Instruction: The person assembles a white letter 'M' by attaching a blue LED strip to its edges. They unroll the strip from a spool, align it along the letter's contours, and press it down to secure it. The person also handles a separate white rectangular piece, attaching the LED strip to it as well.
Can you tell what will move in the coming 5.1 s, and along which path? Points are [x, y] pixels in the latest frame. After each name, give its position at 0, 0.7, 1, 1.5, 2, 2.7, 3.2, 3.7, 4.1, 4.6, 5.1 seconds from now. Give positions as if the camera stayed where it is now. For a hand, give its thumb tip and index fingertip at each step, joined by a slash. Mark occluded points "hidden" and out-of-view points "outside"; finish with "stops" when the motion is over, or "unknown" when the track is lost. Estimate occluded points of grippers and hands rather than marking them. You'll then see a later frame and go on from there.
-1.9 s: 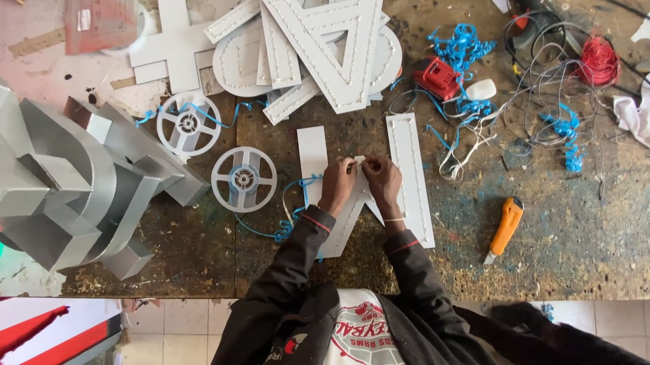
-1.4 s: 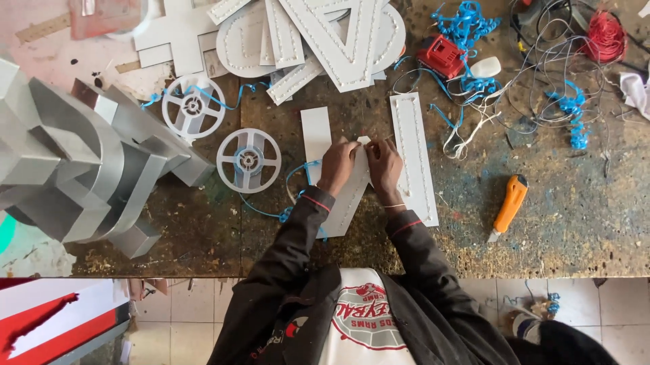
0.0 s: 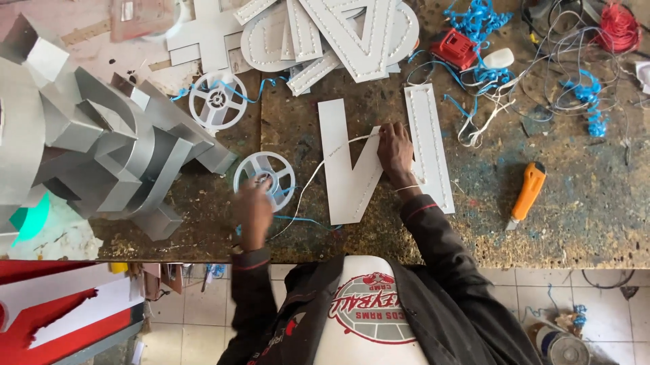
white LED strip: [327, 157] [361, 153] [361, 164] [365, 173] [369, 165] [365, 165] [365, 164] [363, 169] [361, 170] [358, 174] [354, 175]
left hand: [268, 192]/[272, 180] [365, 147]/[366, 152] [361, 164]/[361, 171] [365, 177]/[366, 178] [366, 178]/[366, 179] [358, 175]/[361, 177] [356, 179]/[358, 177] [352, 190]/[357, 195] [349, 191]/[353, 201] stops
right hand: [380, 131]/[383, 130] [371, 138]/[373, 135] [374, 137]/[371, 135] [374, 134]/[372, 133] [374, 135]/[379, 137] [373, 135]/[379, 136] [374, 133]/[376, 131] [373, 133]/[375, 130] [370, 135]/[374, 134] [358, 155]/[371, 136] [348, 174]/[367, 153]

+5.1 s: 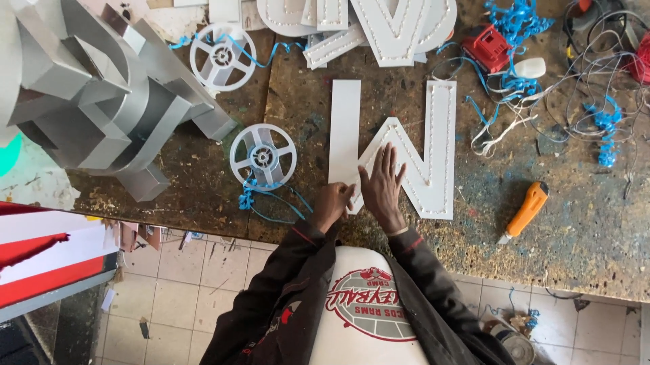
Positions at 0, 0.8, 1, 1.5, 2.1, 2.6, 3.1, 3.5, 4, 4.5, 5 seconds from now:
white letter M: [392, 145] [389, 147] [392, 156] [402, 158] [401, 165] [397, 159] stops
white LED strip: [364, 168] [315, 204] [313, 183] [322, 205] [391, 212] [395, 196] [390, 199] [399, 198] [397, 203] [400, 204] [402, 207]
curly blue backing tape: [247, 198] [251, 192] [244, 189] [268, 186] stops
left hand: [355, 183]/[354, 198] [282, 217]/[285, 224] [220, 189]/[227, 189] [378, 208]/[378, 199] [398, 218]/[401, 213] [395, 206]/[399, 200] [379, 197]/[376, 203] [388, 198]/[382, 198] [391, 196]/[382, 200] [394, 200]/[384, 206] [397, 211]/[395, 217]
right hand: [357, 166]/[380, 147] [329, 209]/[371, 172] [355, 232]/[385, 187] [390, 241]/[406, 198] [405, 201]/[403, 196] [396, 194]/[393, 194] [403, 202]/[403, 199] [412, 204]/[408, 196] [403, 211]/[409, 205] [402, 210]/[408, 203] [411, 200]/[410, 207]

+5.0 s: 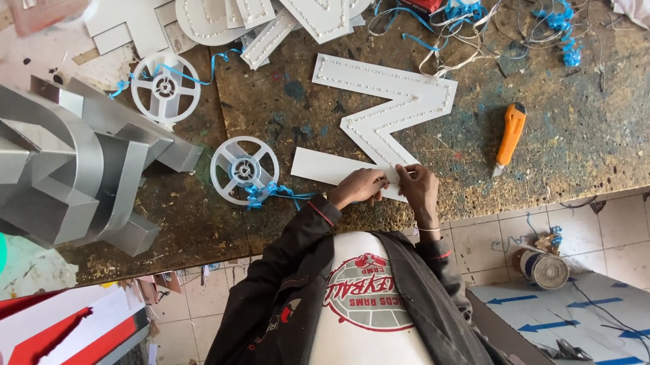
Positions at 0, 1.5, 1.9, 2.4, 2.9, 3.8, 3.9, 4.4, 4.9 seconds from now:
white LED strip: [391, 175] [372, 175] [377, 177] [373, 175] [369, 168] [353, 171] stops
curly blue backing tape: [260, 194] [260, 194] [260, 194] [260, 194] [260, 194] [275, 187] stops
left hand: [387, 181]/[388, 188] [347, 173]/[348, 177] [353, 171]/[354, 174] [349, 172]/[347, 177] [343, 172]/[338, 162] [307, 164]/[305, 166] [307, 161]/[305, 163] [299, 159]/[298, 159] [304, 153]/[304, 154]
right hand: [397, 166]/[400, 173] [398, 171]/[400, 182] [404, 185]/[402, 174] [401, 177]/[402, 176] stops

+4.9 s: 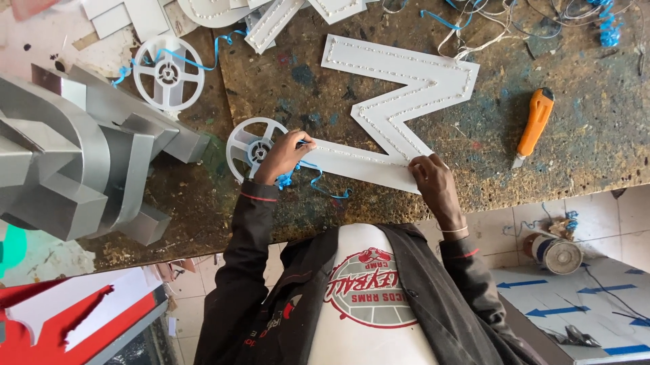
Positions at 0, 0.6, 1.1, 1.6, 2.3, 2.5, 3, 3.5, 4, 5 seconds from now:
white letter M: [386, 116] [384, 115] [384, 114] [384, 113] [386, 113] [385, 115] [404, 114] [404, 134] stops
white LED strip: [363, 157] [361, 157] [362, 155] [362, 155] [362, 154] [362, 156] [368, 136] [357, 125] [356, 108] [356, 126]
white plastic spool: [259, 150] [259, 150] [259, 150] [259, 150] [259, 150] [259, 150] [259, 150] [275, 126] [250, 97] [239, 99]
curly blue backing tape: [286, 178] [288, 177] [274, 170] [275, 170] [278, 169] [278, 170] [295, 142] [324, 122] [276, 73] [268, 83]
left hand: [313, 143]/[312, 143] [314, 145]/[312, 142] [313, 144]/[310, 145] [313, 144]/[309, 144] [313, 141]/[307, 141] [312, 139]/[307, 139] [325, 110]/[322, 108] [345, 69]/[343, 71] [206, 76]/[196, 63] [329, 72]/[330, 73]
right hand: [412, 167]/[411, 165] [406, 170]/[412, 170] [409, 168]/[413, 170] [408, 168]/[412, 168] [412, 167]/[419, 166] [411, 167]/[420, 167] [412, 191]/[429, 181] [367, 149]/[370, 142] [347, 142]/[349, 125] [345, 82]/[345, 75]

